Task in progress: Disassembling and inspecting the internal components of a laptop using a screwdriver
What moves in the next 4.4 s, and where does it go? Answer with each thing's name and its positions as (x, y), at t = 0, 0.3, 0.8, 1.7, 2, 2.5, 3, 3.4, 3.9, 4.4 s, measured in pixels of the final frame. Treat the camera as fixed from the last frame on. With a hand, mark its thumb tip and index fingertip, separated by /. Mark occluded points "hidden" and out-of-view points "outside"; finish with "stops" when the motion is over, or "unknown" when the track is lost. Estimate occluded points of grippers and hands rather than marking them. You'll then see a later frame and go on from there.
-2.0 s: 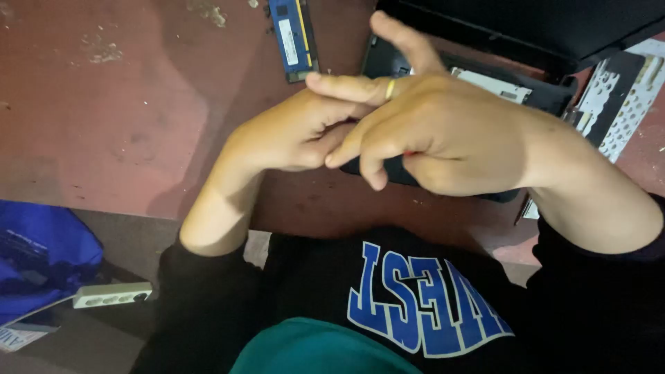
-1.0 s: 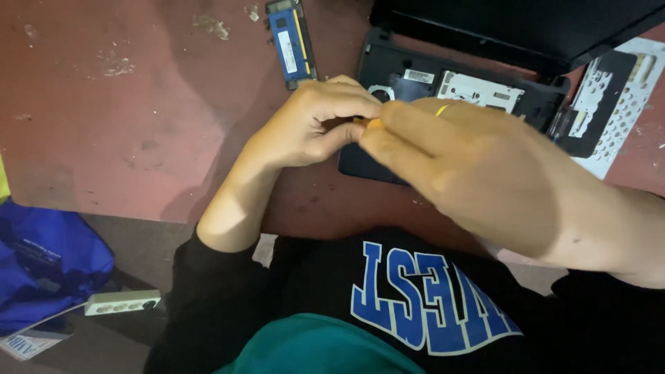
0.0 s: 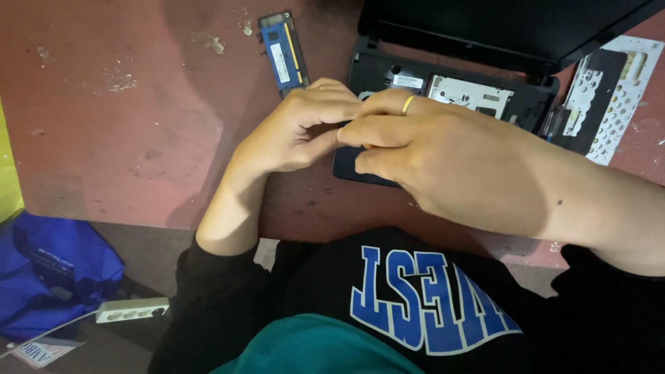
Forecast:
left hand: (361, 130)/(376, 131) (367, 132)/(359, 119) (348, 141)/(370, 116) (347, 121)/(350, 124) (364, 138)/(369, 123) (341, 115)/(369, 121) (364, 125)/(354, 125) (357, 131)/(357, 144) (359, 141)/(354, 126) (343, 149)/(372, 133)
right hand: (409, 169)/(359, 167) (353, 151)/(371, 136) (365, 165)/(317, 153) (372, 152)/(346, 149) (356, 145)/(375, 139) (403, 151)/(348, 120) (323, 140)/(395, 120) (377, 136)/(376, 131) (314, 175)/(417, 132) (329, 140)/(380, 132)

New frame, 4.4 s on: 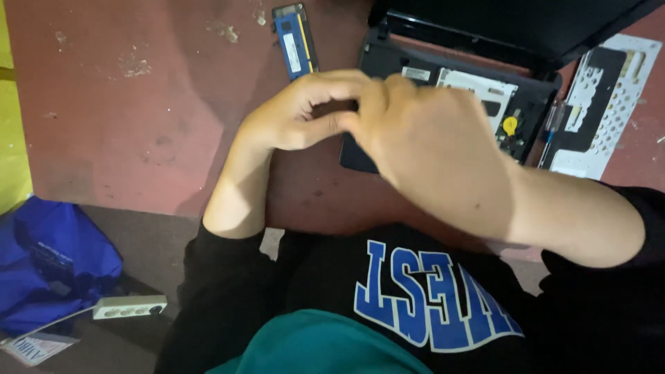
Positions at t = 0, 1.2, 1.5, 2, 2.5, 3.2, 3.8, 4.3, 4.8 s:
orange screwdriver with red cap: hidden hidden (408, 140) (646, 136) outside (649, 162) stops
black laptop keyboard with silver back: (596, 110) (596, 110) (596, 110) (596, 110) (596, 110) (595, 121) (639, 141) (356, 91) (453, 69)
left hand: (357, 123)/(383, 112) (380, 121)/(376, 125) (329, 116)/(340, 95) (357, 149)/(360, 121) (370, 138)/(370, 109) (395, 161)/(382, 121) (601, 263)/(656, 189) (321, 190)/(261, 146) (380, 128)/(358, 79)
right hand: (341, 119)/(391, 112) (384, 131)/(370, 112) (359, 127)/(404, 118) (644, 123)/(624, 126) (644, 164)/(630, 177) (571, 172)/(638, 155) outside/(660, 161) (514, 183)/(537, 147) (528, 167)/(529, 142)

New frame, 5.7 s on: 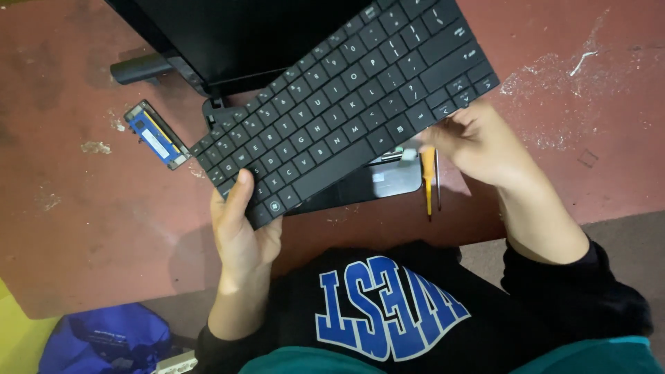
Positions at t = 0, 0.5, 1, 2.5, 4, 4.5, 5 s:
black laptop keyboard with silver back: (345, 109) (336, 105) (333, 103) (342, 121) (340, 121) (317, 125) (317, 140)
left hand: (242, 165)/(246, 157) (241, 162)/(243, 155) (239, 161)/(249, 155) (249, 176)/(260, 162) (246, 173)/(256, 161) (231, 157)/(240, 134) (238, 157)/(227, 148)
right hand: (424, 137)/(431, 151) (414, 126)/(404, 116) (403, 133)/(387, 115) (409, 153)/(400, 126) (398, 160)/(397, 142) (450, 120)/(438, 69) (417, 115)/(413, 85)

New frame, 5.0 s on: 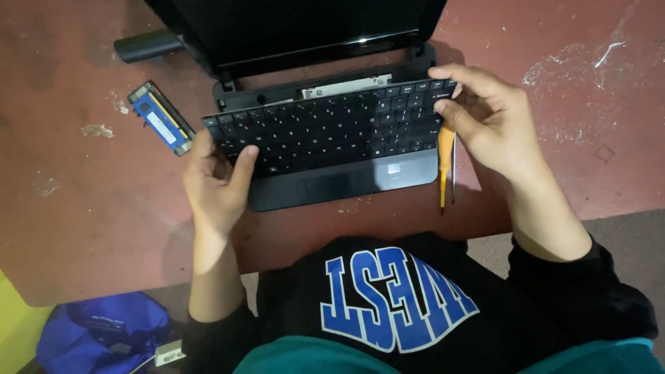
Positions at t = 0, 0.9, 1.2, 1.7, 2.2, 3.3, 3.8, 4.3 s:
black HP laptop: (325, 79) (325, 79) (325, 79) (320, 98) (344, 135) (339, 135) (341, 156) (351, 142)
left hand: (248, 146)/(236, 135) (295, 142)/(266, 91) (335, 151)/(312, 98) (335, 152)/(310, 107) (333, 162)/(313, 126) (236, 184)/(247, 160) (237, 215)/(223, 161) (254, 217)/(232, 184)
right hand: (436, 105)/(435, 73) (406, 93)/(414, 56) (394, 6)/outside (349, 79)/(371, 22) (375, 214)/(376, 199) (461, 142)/(467, 104) (451, 179)/(443, 134) (435, 167)/(445, 149)

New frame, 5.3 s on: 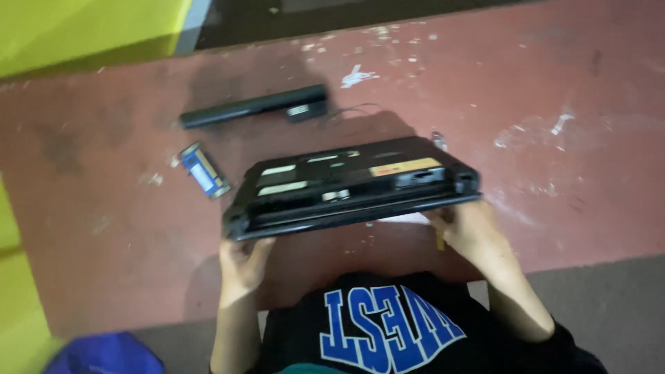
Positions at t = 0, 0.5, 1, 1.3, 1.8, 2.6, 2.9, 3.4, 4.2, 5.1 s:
orange screwdriver with red cap: (439, 235) (596, 182) (543, 175) (444, 182) outside (423, 365) (395, 335) (272, 272) (207, 246) (71, 321)
tiny black screw: hidden hidden hidden hidden hidden (268, 314) (282, 273) (262, 212) hidden hidden
left hand: (272, 239)/(264, 223) (178, 203)/(170, 196) (166, 186)/(168, 184) (149, 198)/(152, 198) (203, 289)/(208, 291) (251, 292)/(255, 308) (270, 290)/(244, 286) (233, 223)/(227, 181) (226, 203)/(237, 187) (216, 285)/(211, 255)
right hand: (425, 222)/(433, 211) (590, 165)/(587, 155) (561, 160)/(553, 161) (494, 183)/(489, 159) (416, 286)/(482, 319) (456, 299)/(541, 346) (404, 278)/(418, 303) (360, 288)/(329, 257) (289, 247)/(285, 236) (204, 334)/(292, 297)

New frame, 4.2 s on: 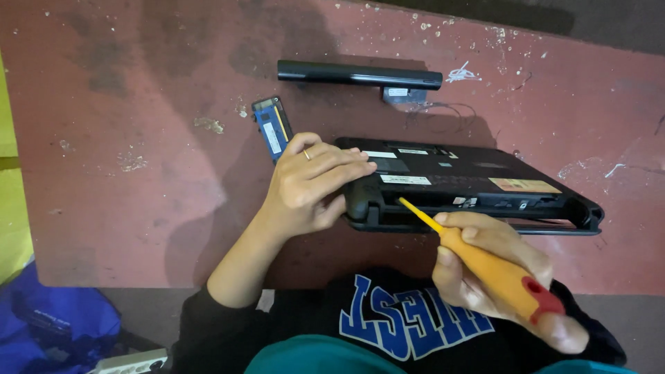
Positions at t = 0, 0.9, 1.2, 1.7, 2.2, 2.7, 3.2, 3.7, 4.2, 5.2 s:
orange screwdriver with red cap: (480, 262) (446, 284) (433, 279) (439, 272) (438, 277) (437, 281) (431, 300) (433, 261) (419, 242) (541, 184)
left hand: (339, 181)/(370, 169) (436, 296)/(428, 261) (418, 271)/(435, 253) (432, 286)/(439, 254) (407, 328)/(442, 237) (415, 278)/(462, 254) (428, 293)/(439, 276) (374, 236)/(398, 185) (375, 236)/(397, 183) (245, 137)/(244, 141)
right hand: (440, 252)/(487, 250) (393, 342)/(513, 322) (497, 365)/(453, 296) (418, 317)/(512, 287) (397, 319)/(533, 320) (451, 321)/(448, 274) (425, 366)/(421, 293) (407, 288)/(435, 221) (408, 258)/(420, 243) (568, 176)/(555, 181)

